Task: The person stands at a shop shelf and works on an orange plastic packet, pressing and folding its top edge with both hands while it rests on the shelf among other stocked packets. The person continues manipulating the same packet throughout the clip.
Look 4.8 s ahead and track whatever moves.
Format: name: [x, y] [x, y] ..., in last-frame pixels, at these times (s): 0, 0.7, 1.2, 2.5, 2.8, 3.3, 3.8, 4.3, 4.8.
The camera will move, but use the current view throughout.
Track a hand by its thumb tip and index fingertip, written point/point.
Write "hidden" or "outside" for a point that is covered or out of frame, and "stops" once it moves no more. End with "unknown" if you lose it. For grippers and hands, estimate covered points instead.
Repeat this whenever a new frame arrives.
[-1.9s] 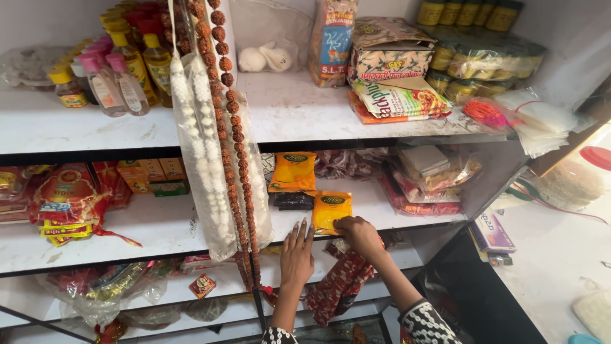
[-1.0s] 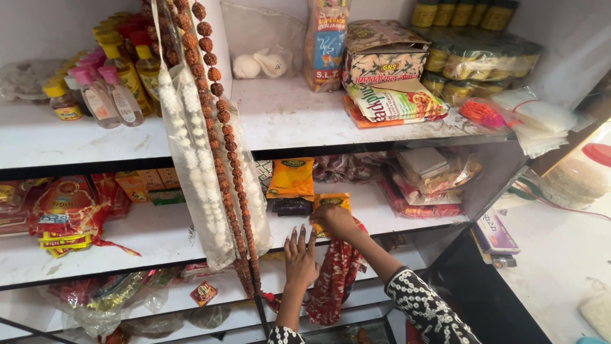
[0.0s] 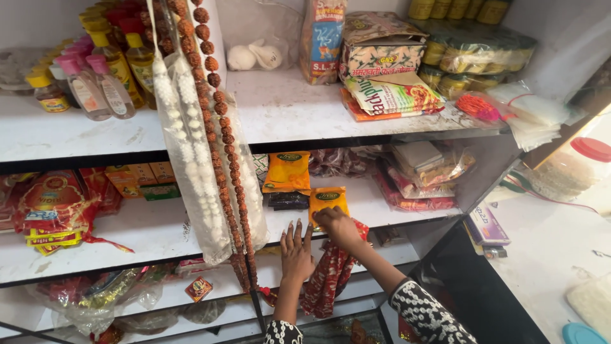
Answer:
red patterned cloth: [330, 271] [336, 282] [345, 281] [332, 260] [332, 258] [331, 262] [332, 260] [337, 265] [339, 273]
right hand: [322, 225]/[315, 218] [342, 229]/[335, 218] [355, 232]/[346, 221] [324, 199]/[323, 194] [323, 198]/[316, 194] [321, 201]/[314, 197] [334, 195]/[333, 192] [334, 206]/[323, 197] [343, 219]/[338, 212]

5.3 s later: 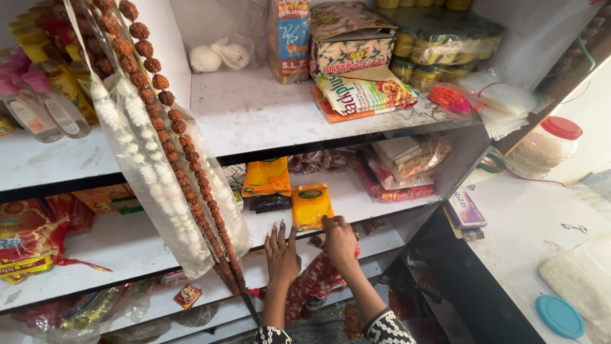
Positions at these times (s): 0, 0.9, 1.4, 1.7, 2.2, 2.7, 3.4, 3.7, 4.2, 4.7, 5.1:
red patterned cloth: [320, 279] [320, 276] [329, 265] [333, 259] [337, 264] [342, 249] stops
left hand: [293, 257]/[292, 224] [292, 258]/[291, 226] [294, 256]/[293, 226] [294, 257]/[293, 226] [294, 256]/[295, 224] [324, 242]/[312, 216] [331, 248]/[324, 222] stops
right hand: [324, 227]/[322, 220] [326, 232]/[321, 223] [326, 210]/[321, 205] [328, 212]/[321, 205] [329, 211]/[324, 208] [323, 199]/[320, 199] [315, 193]/[306, 190] [317, 192]/[310, 188] [310, 193]/[305, 190] [305, 198]/[298, 194] [305, 207]/[299, 201]

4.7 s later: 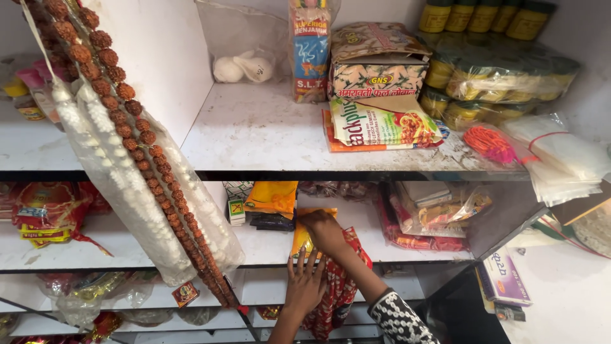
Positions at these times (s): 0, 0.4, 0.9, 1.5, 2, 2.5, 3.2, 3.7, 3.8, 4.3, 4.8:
right hand: [309, 223]/[303, 217] [305, 233]/[301, 225] [310, 225]/[303, 220] [315, 230]/[308, 226] [310, 226]/[302, 221] [309, 227]/[302, 222] [320, 222]/[313, 217] [326, 233]/[313, 223] [324, 236]/[313, 229] [325, 229]/[318, 222] [329, 225]/[323, 218]

